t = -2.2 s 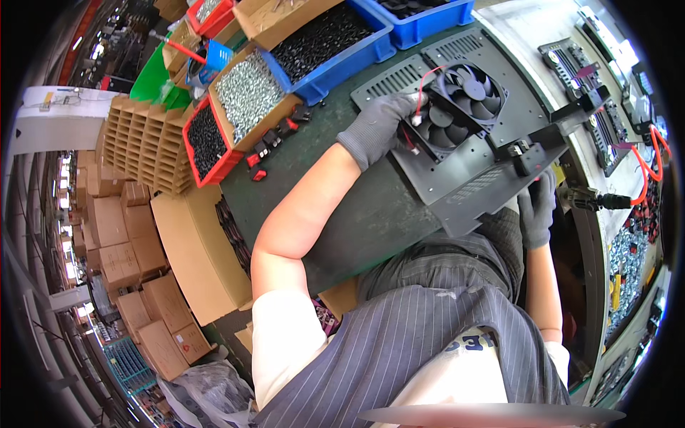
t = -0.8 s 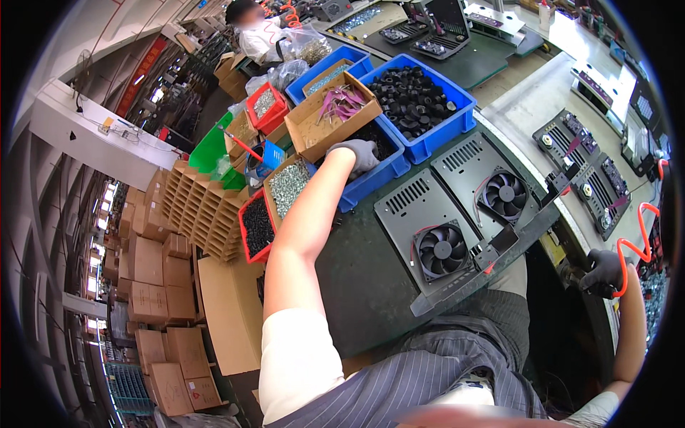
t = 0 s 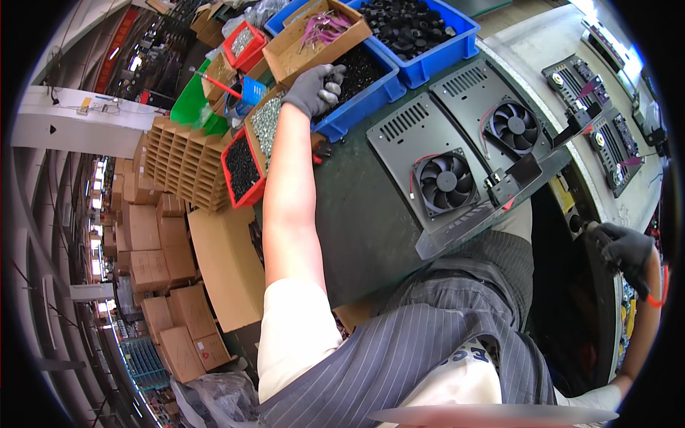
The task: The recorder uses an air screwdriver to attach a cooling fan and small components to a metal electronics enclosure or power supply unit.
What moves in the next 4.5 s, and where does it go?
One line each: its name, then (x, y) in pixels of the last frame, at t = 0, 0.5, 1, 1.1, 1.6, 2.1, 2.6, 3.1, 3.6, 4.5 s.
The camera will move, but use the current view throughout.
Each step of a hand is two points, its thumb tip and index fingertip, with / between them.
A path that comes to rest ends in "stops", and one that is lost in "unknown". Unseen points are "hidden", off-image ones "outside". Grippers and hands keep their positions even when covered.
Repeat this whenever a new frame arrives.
air screwdriver with orange hose: (610, 250) (539, 261) (528, 281) (531, 286) (556, 301) (558, 290) (600, 224) (592, 206) (592, 197) (594, 204)
black cooling fan: (514, 126) (514, 126) (514, 126) (514, 126) (514, 126) (514, 126) (514, 126) (514, 126) (534, 155) (536, 165)
handful of small black screws: (331, 81) (318, 114) (407, 281) (437, 272) (512, 229) (516, 225) hidden hidden hidden hidden
left hand: (334, 67)/(344, 67) (314, 101)/(321, 94) (413, 263)/(431, 262) (449, 257)/(463, 258) (515, 209)/(530, 216) (517, 214)/(529, 219) (410, 213)/(403, 228) (492, 126)/(474, 121) (541, 158)/(517, 151) (553, 134)/(546, 139)
right hand: (609, 258)/(597, 237) (548, 307)/(551, 262) (530, 299)/(519, 271) (532, 314)/(524, 277) (544, 336)/(538, 289) (547, 327)/(541, 281) (591, 265)/(589, 230) (595, 254)/(589, 225) (605, 249)/(593, 224) (607, 255)/(598, 228)

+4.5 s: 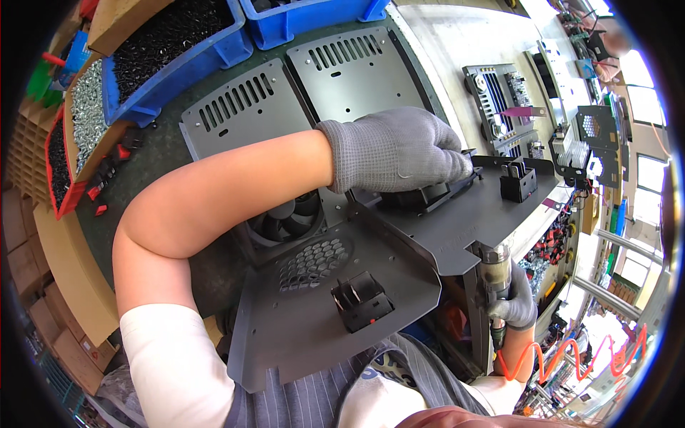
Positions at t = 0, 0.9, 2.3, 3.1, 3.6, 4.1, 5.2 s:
air screwdriver with orange hose: (495, 274) (502, 285) (457, 319) (465, 321) (428, 299) (431, 299) (458, 321)
black cooling fan: (423, 194) (394, 169) stops
bent metal enclosure panel with red switch: (439, 193) (439, 193) (439, 193) (453, 196) (426, 180) (436, 192) (501, 249)
handful of small black screws: hidden (331, 118) (455, 175) hidden hidden hidden (348, 109)
left hand: (467, 170)/(447, 163) (358, 98)/(372, 102) (506, 143)/(480, 169) (389, 186)/(388, 156) (338, 158)/(360, 131) (343, 164)/(357, 134) (372, 92)/(386, 77)
right hand: (493, 314)/(483, 263) (497, 330)/(480, 261) (442, 382)/(430, 304) (464, 367)/(445, 302) (429, 348)/(411, 289) (430, 347)/(412, 288) (448, 372)/(444, 299)

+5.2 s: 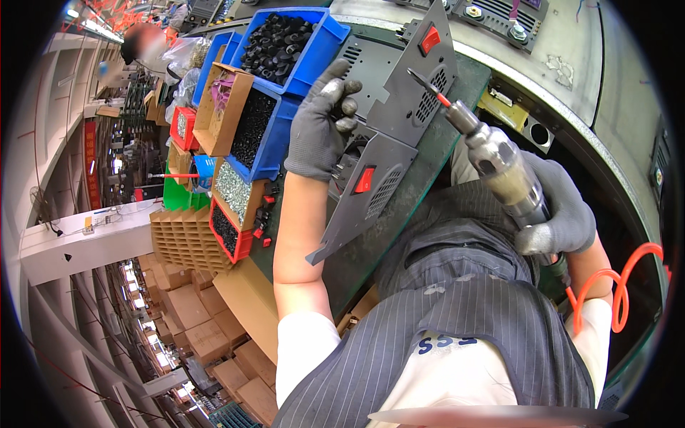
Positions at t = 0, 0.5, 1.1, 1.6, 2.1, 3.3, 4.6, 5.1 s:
air screwdriver with orange hose: (512, 185) (477, 184) (480, 191) (504, 199) (495, 185) (495, 173) (533, 154) (522, 143)
bent metal enclosure panel with red switch: (412, 86) (412, 86) (412, 86) (414, 91) (411, 94) (379, 122) (419, 84) (421, 88)
handful of small black screws: (338, 98) (337, 96) (351, 106) hidden hidden (337, 105) hidden hidden
left hand: (335, 83)/(343, 69) (316, 85)/(351, 69) (353, 76)/(376, 66) (379, 95)/(386, 100) (391, 127)/(394, 124) (312, 67)/(371, 75) (420, 72)/(429, 76) (409, 71)/(435, 82)
right hand: (522, 251)/(497, 174) (487, 255)/(460, 174) (489, 261)/(463, 180) (511, 246)/(496, 194) (498, 210)/(488, 184) (500, 247)/(484, 163) (539, 189)/(527, 148) (525, 168)/(512, 139)

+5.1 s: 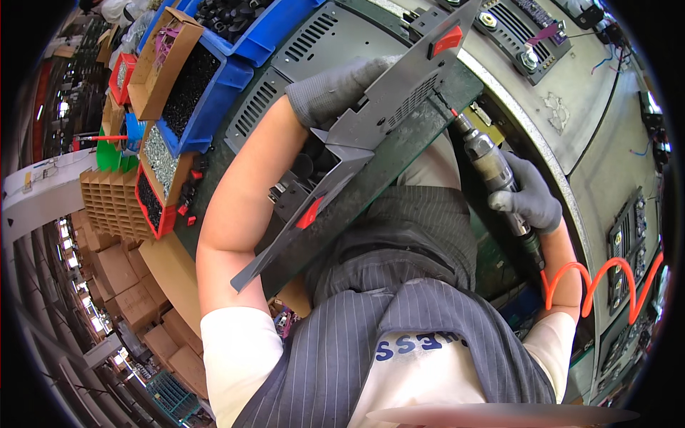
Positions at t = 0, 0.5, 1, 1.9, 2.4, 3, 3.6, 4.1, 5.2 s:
air screwdriver with orange hose: (496, 175) (498, 181) (453, 211) (449, 209) (458, 203) (445, 225) (427, 285) (435, 286) (445, 228)
bent metal enclosure panel with red switch: (401, 86) (403, 87) (397, 93) (400, 94) (401, 91) (378, 68) stops
left hand: (394, 63)/(417, 80) (388, 71)/(391, 90) (384, 73)/(381, 100) (383, 87)/(379, 103) (373, 86)/(382, 84) (280, 249)/(300, 245) (344, 209)/(374, 208) (358, 213)/(383, 213) (288, 188)/(282, 182)
right hand: (493, 205)/(483, 164) (493, 223)/(488, 170) (450, 248)/(440, 197) (448, 246)/(437, 197) (457, 244)/(446, 187) (439, 257)/(436, 212) (426, 330)/(419, 266) (437, 331)/(424, 270) (451, 287)/(438, 209)

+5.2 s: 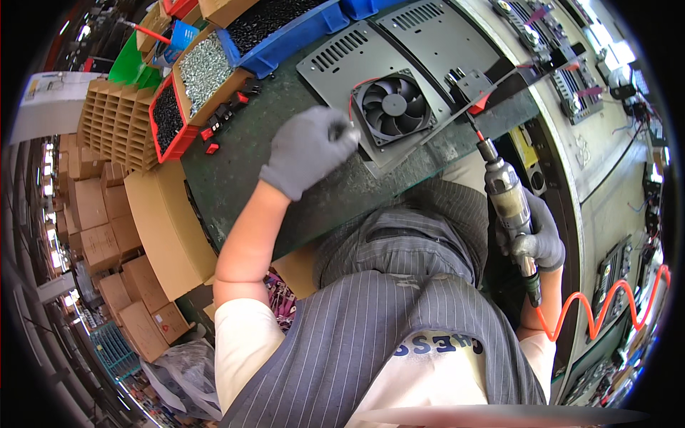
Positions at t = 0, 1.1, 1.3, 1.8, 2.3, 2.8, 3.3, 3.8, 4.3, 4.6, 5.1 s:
air screwdriver with orange hose: (511, 205) (528, 223) (528, 227) (525, 213) (475, 245) (420, 247) (425, 250) (464, 244) (447, 234) (444, 232) (448, 243)
black cooling fan: (394, 106) (409, 121) (413, 123) (412, 131) (403, 135) stops
handful of small black screws: hidden hidden hidden hidden (327, 154) (338, 182) (355, 186) hidden hidden hidden hidden
left hand: (359, 136)/(348, 130) (433, 116)/(424, 128) (440, 106)/(435, 119) (448, 113)/(442, 120) (327, 132)/(345, 125) (327, 162)/(352, 163) (349, 174)/(366, 165) (399, 171)/(384, 144) (387, 166)/(379, 146) (386, 166)/(381, 151) (316, 141)/(337, 125)
right hand: (521, 250)/(496, 193) (530, 267)/(514, 211) (532, 267)/(515, 209) (518, 256)/(513, 199) (477, 289)/(467, 233) (424, 294)/(409, 235) (425, 295)/(416, 234) (462, 281)/(453, 232) (448, 268)/(438, 223) (441, 262)/(433, 221) (445, 280)/(437, 230)

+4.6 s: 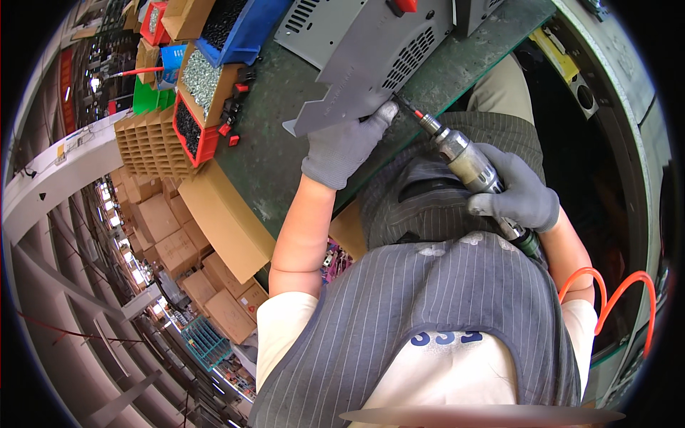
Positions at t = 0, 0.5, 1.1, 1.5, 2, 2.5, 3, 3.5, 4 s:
air screwdriver with orange hose: (476, 173) (482, 187) (449, 196) (450, 205) (482, 203) (479, 192) (482, 195) (464, 191) (482, 207)
bent metal enclosure panel with red switch: (375, 56) (378, 48) (378, 48) (378, 48) (378, 48) (380, 41) (370, 43) stops
handful of small black screws: hidden hidden (340, 139) (360, 133) hidden hidden hidden (331, 149) (392, 130)
left hand: (394, 109)/(384, 94) (309, 105)/(326, 83) (333, 125)/(343, 109) (348, 120)/(376, 121) (348, 132)/(373, 136) (335, 71)/(350, 61) (307, 97)/(319, 82) (325, 131)/(342, 115) (381, 118)/(412, 121)
right hand: (475, 211)/(463, 162) (481, 234)/(470, 171) (452, 256)/(438, 178) (453, 263)/(441, 190) (483, 266)/(467, 191) (473, 252)/(462, 174) (477, 256)/(471, 178) (462, 250)/(454, 176) (485, 265)/(468, 192)

